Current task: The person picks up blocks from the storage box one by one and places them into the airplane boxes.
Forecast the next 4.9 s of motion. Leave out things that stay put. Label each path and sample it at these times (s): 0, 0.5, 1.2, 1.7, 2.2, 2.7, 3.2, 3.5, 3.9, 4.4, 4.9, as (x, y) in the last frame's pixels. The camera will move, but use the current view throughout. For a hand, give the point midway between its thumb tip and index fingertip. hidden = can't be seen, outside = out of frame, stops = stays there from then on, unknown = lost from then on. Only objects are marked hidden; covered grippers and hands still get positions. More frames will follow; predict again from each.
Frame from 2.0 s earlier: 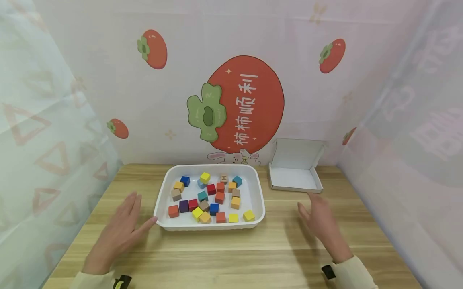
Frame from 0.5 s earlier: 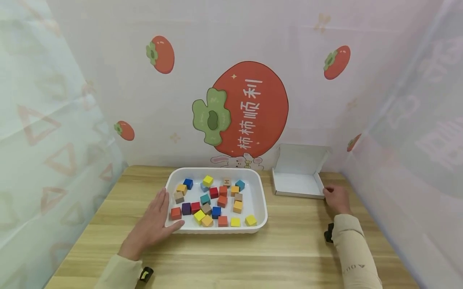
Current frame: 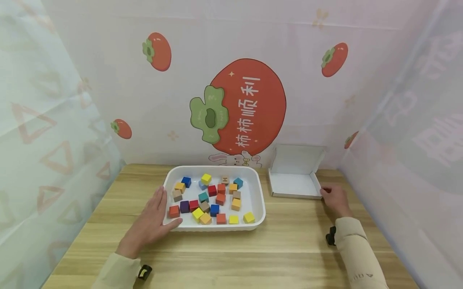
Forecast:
white cardboard mailer box: (295, 177) (295, 184) (292, 195) stops
orange cube block: (236, 204) (236, 204) (236, 204) (236, 204) (236, 204) (236, 204) (236, 203) (236, 203) (236, 204) (240, 200) (263, 193)
right hand: (323, 190) (322, 199) (322, 211) (320, 205) (273, 199) (243, 203) (236, 207) (233, 207) (233, 207) (239, 203) (263, 196)

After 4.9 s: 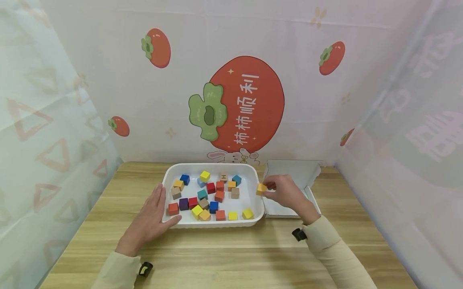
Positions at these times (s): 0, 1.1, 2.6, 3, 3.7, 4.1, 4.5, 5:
right hand: (262, 193) (268, 193) (270, 189) (261, 189) (249, 210) (248, 217) (247, 217) (248, 207)

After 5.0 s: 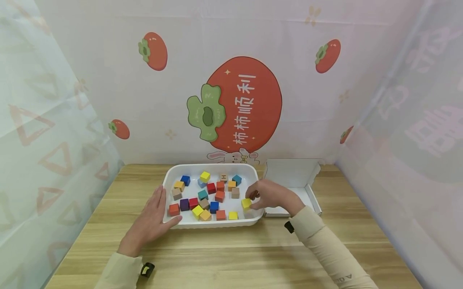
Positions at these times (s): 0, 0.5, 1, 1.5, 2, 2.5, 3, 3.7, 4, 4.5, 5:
yellow cube block: (247, 204) (262, 189) (271, 192) (269, 197) stops
right hand: (248, 206) (264, 192) (275, 195) (272, 200) (270, 198) (270, 196) (258, 188) (238, 195) (235, 195) (234, 195) (242, 192)

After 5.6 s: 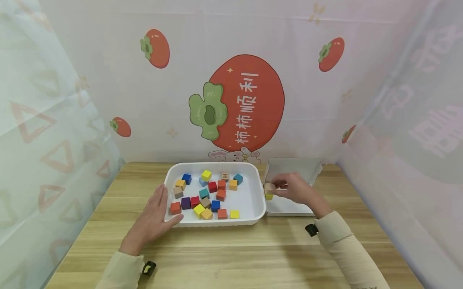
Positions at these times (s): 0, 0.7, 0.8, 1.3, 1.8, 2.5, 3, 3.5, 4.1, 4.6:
plain wooden cube block: (269, 189) (271, 202) stops
yellow cube block: (235, 214) (235, 214) (235, 214) (235, 214) (235, 214) (235, 214) (235, 214) (235, 214) (235, 211) (246, 197)
right hand: (271, 192) (273, 204) (273, 205) (272, 204) (271, 203) (258, 196) (244, 207) (237, 215) (236, 213) (248, 200)

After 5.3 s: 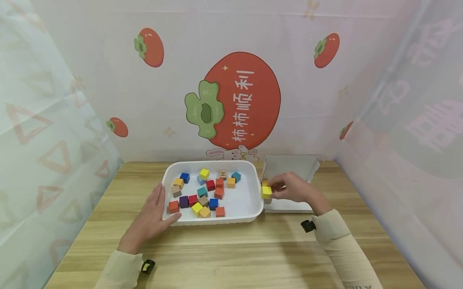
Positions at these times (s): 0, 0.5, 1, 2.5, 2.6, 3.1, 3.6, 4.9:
yellow cube block: (266, 192) (272, 199) (270, 203) stops
red-orange cube block: (220, 211) (220, 211) (220, 211) (220, 211) (220, 211) (220, 211) (220, 211) (232, 199)
right hand: (269, 195) (275, 202) (274, 206) (268, 198) (264, 197) (240, 201) (225, 211) (234, 201)

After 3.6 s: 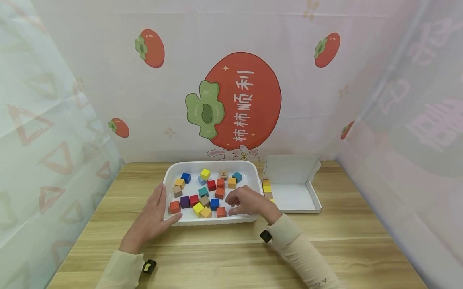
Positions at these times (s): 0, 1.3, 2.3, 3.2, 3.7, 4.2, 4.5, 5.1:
red-orange cube block: (221, 212) (233, 199) (276, 179) (274, 186) stops
right hand: (226, 211) (235, 202) (279, 183) (278, 188) (277, 187) (274, 182) (263, 177) (239, 168)

